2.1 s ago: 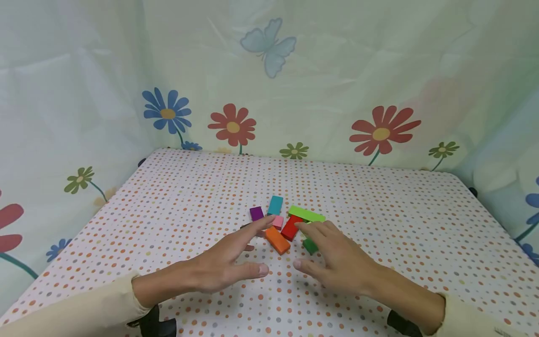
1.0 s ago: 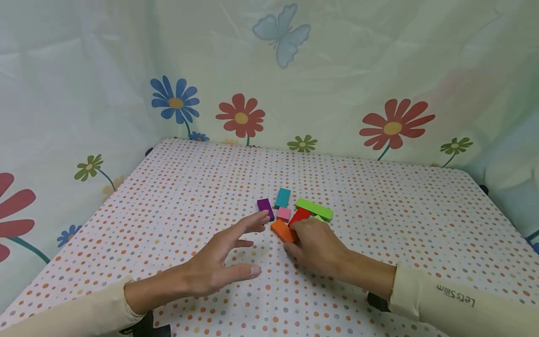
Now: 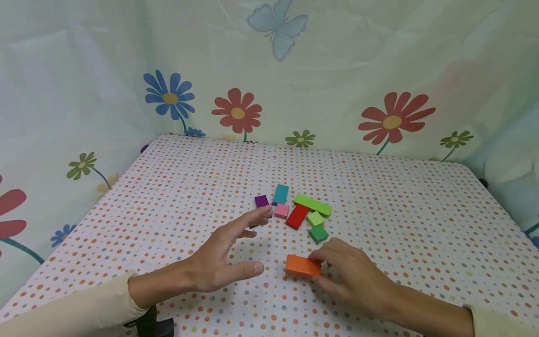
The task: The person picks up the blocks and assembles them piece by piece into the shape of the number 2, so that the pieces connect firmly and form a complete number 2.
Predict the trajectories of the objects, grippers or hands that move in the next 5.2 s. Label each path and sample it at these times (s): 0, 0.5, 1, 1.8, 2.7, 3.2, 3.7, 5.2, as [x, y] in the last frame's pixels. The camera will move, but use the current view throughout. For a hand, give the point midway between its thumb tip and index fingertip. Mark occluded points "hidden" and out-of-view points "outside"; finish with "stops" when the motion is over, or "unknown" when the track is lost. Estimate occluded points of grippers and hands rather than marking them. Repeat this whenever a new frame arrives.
orange rectangular block: [303, 266] [307, 286] [305, 287] [303, 281] stops
long lime green block: [312, 204] [312, 204] [312, 204] [312, 204] [312, 204] [313, 203] [313, 202] [271, 245]
left hand: [278, 233] [284, 237] [284, 234] [291, 227] [324, 202] [324, 185] [324, 186] [296, 195]
right hand: [321, 271] [324, 289] [322, 291] [325, 256] [336, 208] [333, 206] [334, 208] [292, 253]

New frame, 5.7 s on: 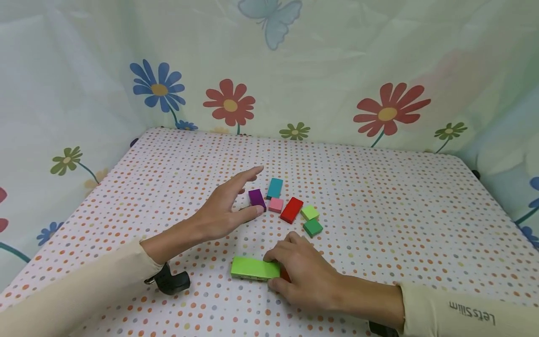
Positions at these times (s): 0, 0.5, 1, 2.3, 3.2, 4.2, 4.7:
red rectangular block: [291, 210] [291, 210] [291, 210] [291, 210] [290, 209] [286, 213] [278, 220]
left hand: [274, 187] [268, 195] [268, 197] [282, 178] [284, 168] [287, 176] [286, 178]
right hand: [278, 273] [278, 282] [280, 283] [295, 226] [305, 209] [302, 213] [294, 222]

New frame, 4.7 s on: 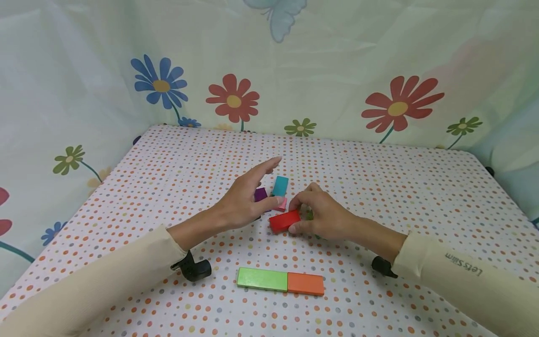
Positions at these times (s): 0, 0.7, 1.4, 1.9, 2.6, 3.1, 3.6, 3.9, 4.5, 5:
red rectangular block: [285, 221] [266, 249] [264, 252] [262, 253] [269, 248] stops
teal rectangular block: [280, 186] [280, 186] [280, 186] [280, 186] [280, 186] [280, 186] [280, 189] [279, 191] [283, 189] [288, 199]
left hand: [293, 177] [280, 195] [276, 204] [274, 210] [272, 270] [272, 285] stops
right hand: [301, 222] [282, 249] [281, 253] [278, 252] [288, 223] [298, 193] [292, 186] [292, 189] [298, 188] [303, 198]

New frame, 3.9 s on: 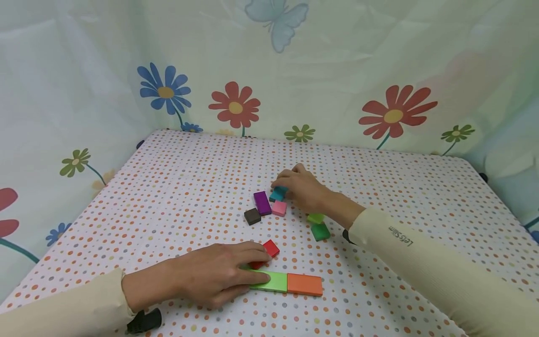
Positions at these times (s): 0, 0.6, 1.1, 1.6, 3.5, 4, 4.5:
teal rectangular block: [279, 194] [283, 192] [287, 201] [284, 225] [285, 238] stops
right hand: [291, 192] [298, 192] [302, 201] [300, 225] [297, 239] stops

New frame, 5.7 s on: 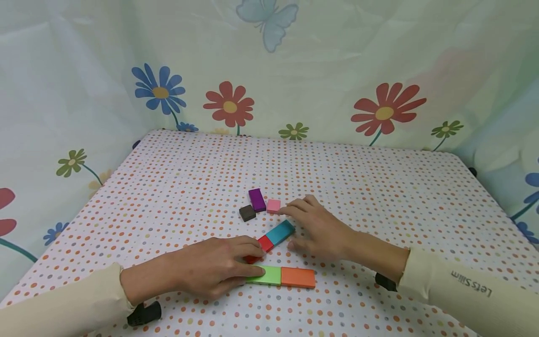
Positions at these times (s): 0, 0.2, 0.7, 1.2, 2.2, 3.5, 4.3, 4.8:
right hand: [293, 228] [297, 224] [306, 225] [310, 228] [316, 229] [318, 228] [322, 227] [323, 227]

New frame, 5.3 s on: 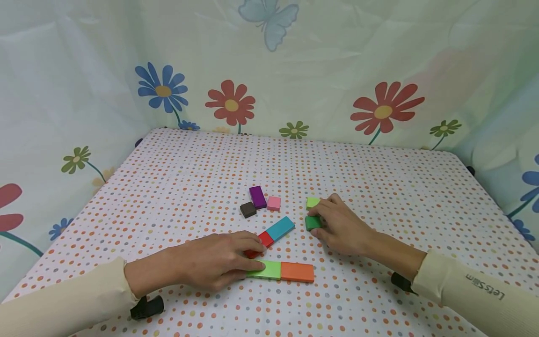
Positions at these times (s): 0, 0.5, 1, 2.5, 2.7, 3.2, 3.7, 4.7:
dark green square block: [313, 222] [313, 222] [312, 222] [306, 222] [305, 221] [304, 219] [301, 217] [296, 213]
right hand: [323, 225] [322, 225] [321, 225] [314, 224] [314, 224] [312, 222] [310, 220] [307, 216]

